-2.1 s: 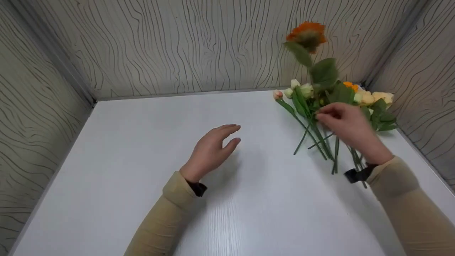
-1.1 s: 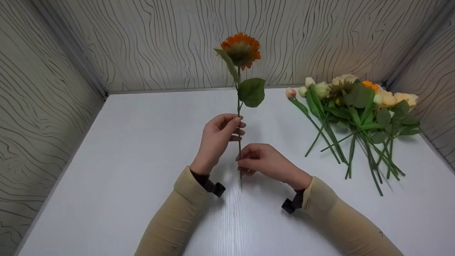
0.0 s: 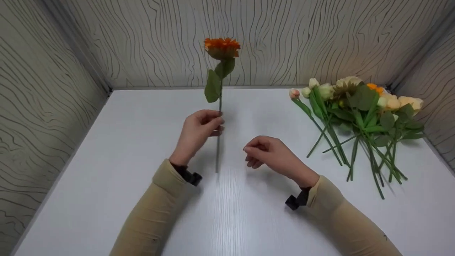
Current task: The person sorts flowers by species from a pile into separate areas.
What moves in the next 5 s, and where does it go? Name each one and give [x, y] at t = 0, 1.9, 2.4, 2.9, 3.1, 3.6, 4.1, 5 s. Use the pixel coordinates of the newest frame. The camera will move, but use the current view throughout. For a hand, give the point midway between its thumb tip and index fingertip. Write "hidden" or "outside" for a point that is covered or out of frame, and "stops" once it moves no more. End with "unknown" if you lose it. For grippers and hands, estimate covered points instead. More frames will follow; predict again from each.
orange sunflower: [220, 100] [124, 121] stops
cream sunflower: [352, 106] [352, 106] [353, 110] [337, 108] [329, 107] [277, 104] [275, 106] [193, 102]
left hand: [226, 123] [262, 153] [270, 159] [268, 156] [268, 155] [273, 164] [270, 167] [187, 141]
right hand: [250, 158] [342, 130] [369, 137] unknown

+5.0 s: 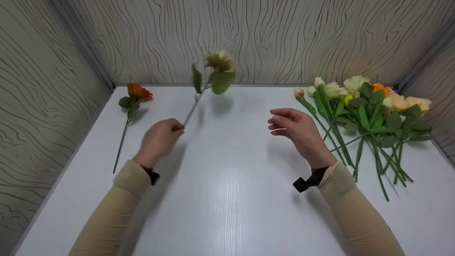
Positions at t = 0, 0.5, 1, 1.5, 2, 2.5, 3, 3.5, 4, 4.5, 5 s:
cream sunflower: [197, 100] [141, 117] stops
white tulip: hidden hidden hidden hidden hidden [341, 112] [312, 106] [288, 97] [293, 109] [286, 115] [280, 118]
left hand: [190, 139] [128, 148] [134, 144] [215, 139] [301, 175] [295, 163] [289, 148] [284, 148] [283, 156] [282, 149] [279, 147]
right hand: [277, 121] [274, 124] [275, 127] [327, 125] [335, 134] [337, 125] [312, 117] [290, 118] [297, 114] [290, 119] [285, 121]

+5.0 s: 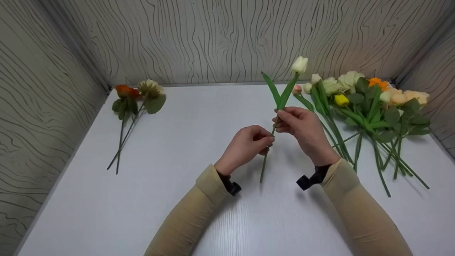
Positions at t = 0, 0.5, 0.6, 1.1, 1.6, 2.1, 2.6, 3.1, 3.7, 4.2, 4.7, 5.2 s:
white tulip: [277, 117] [194, 121] [182, 122] [175, 124] [172, 119] stops
yellow tulip: [373, 134] [373, 134] [373, 134] [373, 134] [373, 134] [374, 133] [376, 135] [291, 114] [243, 102] [247, 103] [179, 117] [176, 122]
left hand: [277, 146] [201, 136] [190, 136] [179, 138] [202, 127] [278, 156] [310, 168] [282, 131] [255, 113] [255, 117] [189, 125] [182, 129]
right hand: [283, 119] [282, 118] [282, 119] [280, 120] [293, 123] [376, 137] [386, 148] [304, 131] [261, 149] [257, 150] [260, 143] [260, 144]

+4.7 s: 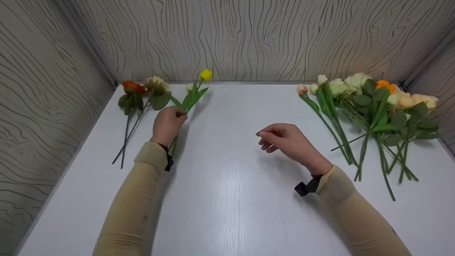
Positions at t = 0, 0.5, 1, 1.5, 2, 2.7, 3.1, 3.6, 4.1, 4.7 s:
pink-white tulip: [328, 124] [328, 124] [328, 124] [328, 124] [326, 124] [290, 112] [258, 120] [252, 113] [245, 108] [183, 120]
left hand: [194, 122] [186, 127] [210, 120] [286, 156] [309, 182] [280, 140] [265, 124] [260, 121] [250, 122] [189, 122]
right hand: [264, 142] [264, 144] [276, 139] [339, 129] [337, 133] [302, 132] [271, 143] [264, 152] [264, 146] [266, 146]

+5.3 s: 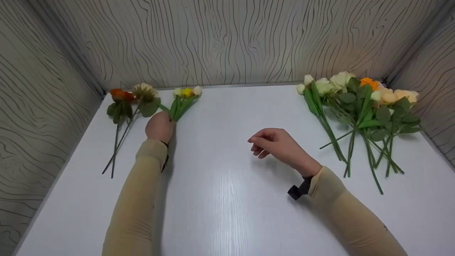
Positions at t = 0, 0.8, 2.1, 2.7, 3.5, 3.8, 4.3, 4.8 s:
pink-white tulip: [324, 118] [324, 118] [321, 118] [276, 106] [240, 110] [243, 109] [207, 108] [175, 120]
left hand: [178, 129] [226, 126] [298, 170] [266, 131] [252, 119] [256, 123] [216, 117] [182, 126]
right hand: [256, 148] [279, 135] [335, 128] [288, 122] [255, 154] [257, 153] [260, 148] [261, 148]

